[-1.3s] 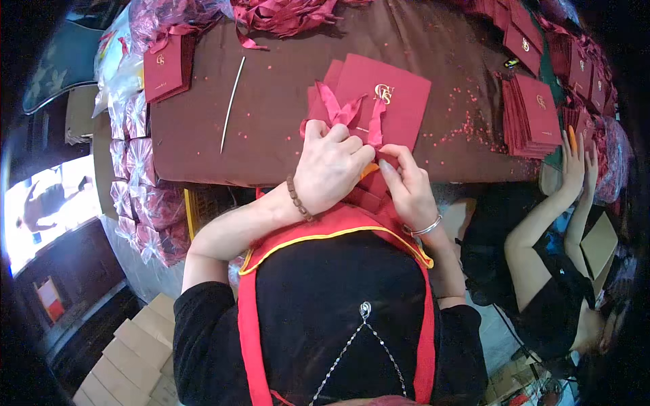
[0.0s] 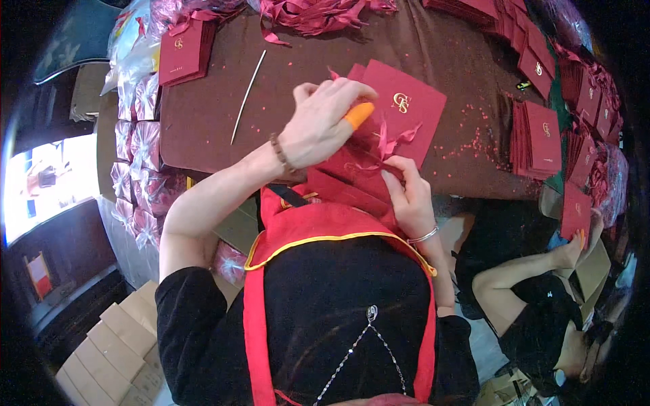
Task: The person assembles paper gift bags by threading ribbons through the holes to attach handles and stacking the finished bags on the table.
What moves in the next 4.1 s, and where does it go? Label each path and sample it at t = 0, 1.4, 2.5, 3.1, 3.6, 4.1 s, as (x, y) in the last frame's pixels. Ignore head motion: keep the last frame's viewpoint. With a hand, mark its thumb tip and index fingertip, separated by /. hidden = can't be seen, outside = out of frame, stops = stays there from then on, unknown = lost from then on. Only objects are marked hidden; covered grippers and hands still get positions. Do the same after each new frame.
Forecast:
red paper gift bag: (350, 183) (347, 179) (303, 149) (205, 114) (213, 110) (213, 110)
red paper gift bag: (400, 110) (400, 110) (400, 110) (400, 110) (384, 113) (374, 117)
pink satin ribbon: (357, 165) (345, 177) (340, 108) (207, 77) stops
left hand: (365, 116)/(369, 104) (390, 124)/(377, 122) (288, 161)/(296, 117) (267, 90)/(259, 75) (341, 36)/(340, 19) (335, 113)/(339, 107)
right hand: (388, 175)/(388, 163) (375, 177)/(394, 143) (401, 133)/(415, 108) (447, 136)/(450, 128) (391, 118)/(416, 82) (386, 114)/(404, 97)

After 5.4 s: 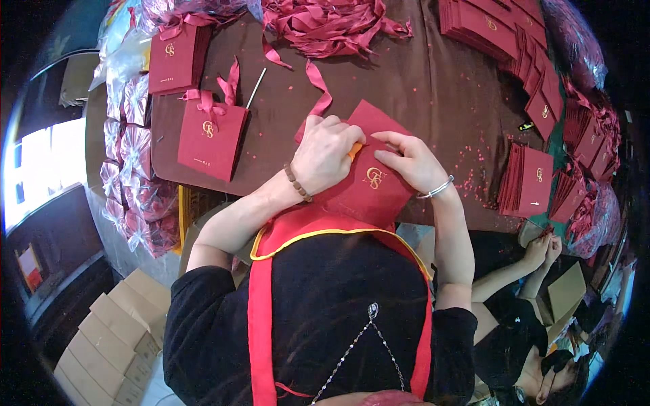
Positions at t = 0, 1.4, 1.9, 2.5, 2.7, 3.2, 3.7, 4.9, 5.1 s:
red paper gift bag: (366, 184) (351, 193) (350, 195) (348, 198) (347, 201) (348, 197) (348, 199) (354, 198) (355, 198)
pink satin ribbon: (321, 99) (321, 159) (309, 153) (318, 167) (317, 167) (327, 152) (324, 168) (353, 125) (354, 124)
left hand: (354, 145)/(360, 143) (349, 142)/(346, 141) (347, 158)/(345, 161) (350, 151)/(351, 150) (355, 149)/(349, 146) (325, 88)/(297, 88) (364, 124)/(359, 117) (363, 165)/(370, 160) (364, 164)/(368, 158)
right hand: (376, 156)/(370, 138) (363, 169)/(368, 152) (356, 173)/(365, 160) (359, 171)/(363, 161) (355, 176)/(358, 165) (360, 166)/(369, 144) (370, 172)/(375, 151) (393, 171)/(388, 164) (391, 171)/(388, 163)

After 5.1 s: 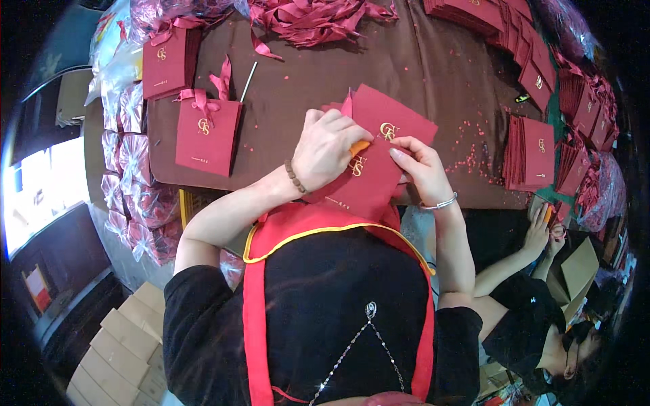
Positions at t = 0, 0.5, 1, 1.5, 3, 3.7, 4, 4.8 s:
red paper gift bag: (355, 176) (359, 180) (351, 179) (358, 180) (347, 186) (347, 186) (347, 180) (360, 158)
pink satin ribbon: (348, 107) (342, 109) (349, 108) (353, 180) (345, 199) (349, 193) (352, 191) (400, 117)
left hand: (362, 146)/(366, 140) (366, 155)/(369, 150) (373, 163)/(371, 163) (366, 141)/(370, 132) (368, 157)/(376, 165) (377, 152)/(380, 152) (373, 115)/(371, 122) (326, 42)/(334, 36)
right hand: (391, 152)/(387, 145) (382, 159)/(385, 147) (384, 162)/(390, 152) (384, 163)/(388, 151) (364, 174)/(382, 162) (375, 169)/(391, 154) (380, 170)/(389, 158) (401, 164)/(421, 141)

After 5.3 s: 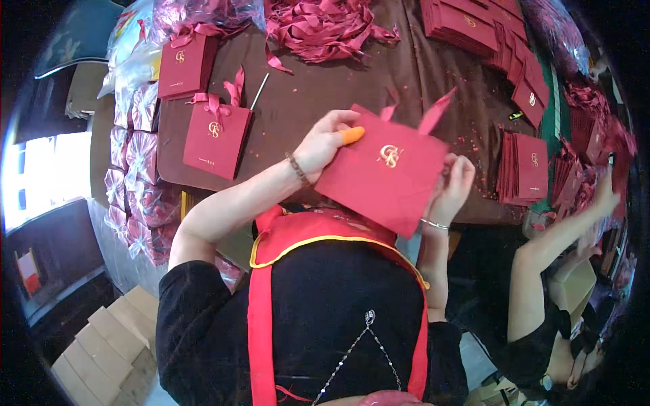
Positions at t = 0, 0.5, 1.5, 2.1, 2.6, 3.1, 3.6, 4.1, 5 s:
red paper gift bag: (382, 168) (367, 178) (368, 187) (367, 190) (368, 190) (371, 195) stops
pink satin ribbon: (432, 114) (378, 113) (384, 122) stops
pink satin ribbon: hidden hidden (300, 90) (300, 101) (314, 106) (305, 138) (314, 129) stops
left hand: (362, 132)/(360, 119) (333, 117)/(335, 105) (294, 117)/(308, 103) (288, 134)/(298, 120) (326, 178)/(332, 171) (352, 170)/(353, 162) (363, 165)/(361, 159) stops
right hand: (454, 160)/(454, 155) (379, 161)/(385, 142) (381, 162)/(388, 147) (381, 165)/(387, 149) (380, 165)/(385, 151) (384, 168)/(383, 156) (380, 169)/(382, 151) (378, 169)/(379, 153) (379, 172)/(378, 154)

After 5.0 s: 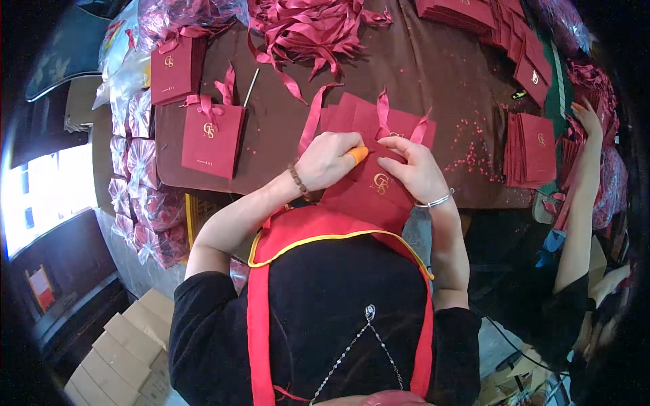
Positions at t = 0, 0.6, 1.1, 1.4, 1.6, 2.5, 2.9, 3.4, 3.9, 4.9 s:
red paper gift bag: (372, 188) (371, 191) (370, 191) (365, 191) (363, 189) (363, 183) (357, 179) (352, 184) stops
pink satin ribbon: (383, 114) (383, 117) (383, 118) (384, 118) (386, 117) (382, 114) (376, 111) (367, 106) (374, 110) (378, 110)
pink satin ribbon: (311, 120) (313, 118) (305, 117) (320, 173) (312, 170) (307, 146) (318, 156) (344, 151) (345, 155) (314, 147)
left hand: (363, 151)/(360, 152) (363, 150)/(357, 149) (365, 161)/(362, 156) (366, 142)/(368, 141) (366, 150)/(365, 149) (314, 92)/(299, 88) (329, 105)/(325, 99) (363, 149)/(364, 142) (362, 153)/(370, 144) (374, 168)/(371, 166)
right hand: (380, 161)/(379, 143) (377, 165)/(377, 147) (378, 167)/(379, 151) (375, 165)/(383, 150) (371, 167)/(378, 154) (384, 160)/(394, 135) (384, 167)/(397, 146) (390, 177)/(398, 156) (393, 170)/(393, 166) (394, 170)/(395, 164)

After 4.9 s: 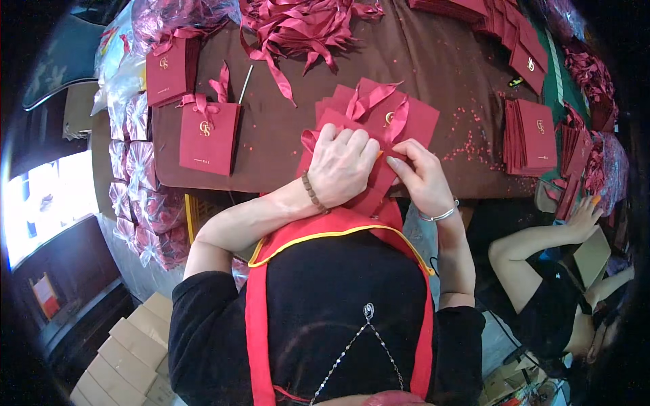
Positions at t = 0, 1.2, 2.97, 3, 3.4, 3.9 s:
red paper gift bag: (350, 178) (359, 182) (337, 176) (337, 178) (342, 145) (180, 141)
pink satin ribbon: (372, 100) (368, 95) (344, 126) (345, 125) (380, 99) (213, 93)
pink satin ribbon: (310, 140) (353, 162) (342, 154) (342, 154) (362, 115) (192, 98)
left hand: (371, 158)/(368, 157) (371, 152)/(377, 140) (352, 67)/(348, 68) (351, 60)/(347, 62) (314, 109)/(319, 90) (189, 139)/(182, 102)
right hand: (392, 160)/(392, 153) (392, 163)/(391, 152) (363, 185)/(373, 147) (364, 184)/(373, 147) (372, 157)/(394, 120) (373, 136)/(385, 102)

